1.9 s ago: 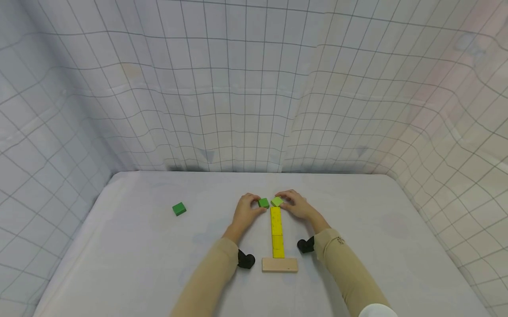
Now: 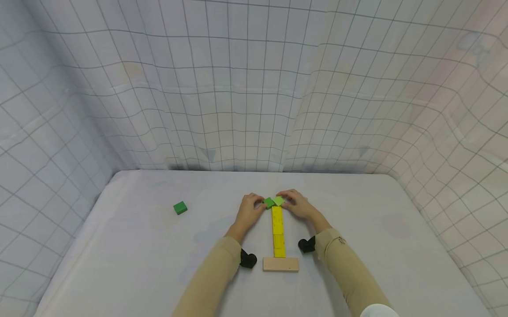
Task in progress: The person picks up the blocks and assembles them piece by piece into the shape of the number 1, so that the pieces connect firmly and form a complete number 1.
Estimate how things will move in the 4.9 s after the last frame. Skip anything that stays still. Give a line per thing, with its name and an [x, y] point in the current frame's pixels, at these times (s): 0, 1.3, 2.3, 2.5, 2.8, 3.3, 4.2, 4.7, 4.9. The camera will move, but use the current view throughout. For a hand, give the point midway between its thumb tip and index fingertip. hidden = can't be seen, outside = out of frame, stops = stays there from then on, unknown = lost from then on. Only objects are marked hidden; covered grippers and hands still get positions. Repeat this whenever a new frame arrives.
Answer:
left hand: [258, 201] [259, 202] [241, 195] [234, 195] [222, 194] [197, 194] [172, 202] [170, 206] [170, 207]

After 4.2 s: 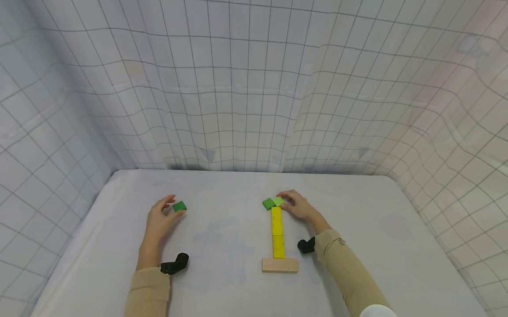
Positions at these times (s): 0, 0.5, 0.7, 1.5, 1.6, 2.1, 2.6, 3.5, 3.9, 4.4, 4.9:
dark green square block: [180, 207] [180, 207] [180, 207] [180, 207] [180, 207] [181, 205] [205, 200] [244, 203] [254, 205] [260, 208] [262, 210]
left hand: [172, 203] [169, 206] [169, 207] [170, 208] [170, 208] [172, 206] [196, 201] [235, 203] [244, 205] [250, 209] [252, 211]

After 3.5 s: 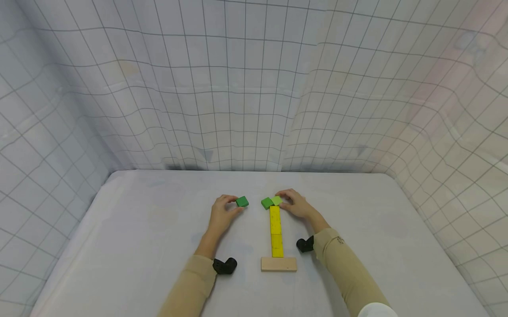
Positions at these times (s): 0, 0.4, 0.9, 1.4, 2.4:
dark green square block: [242, 203] [252, 205] [259, 208] stops
left hand: [233, 203] [243, 205] [249, 209] stops

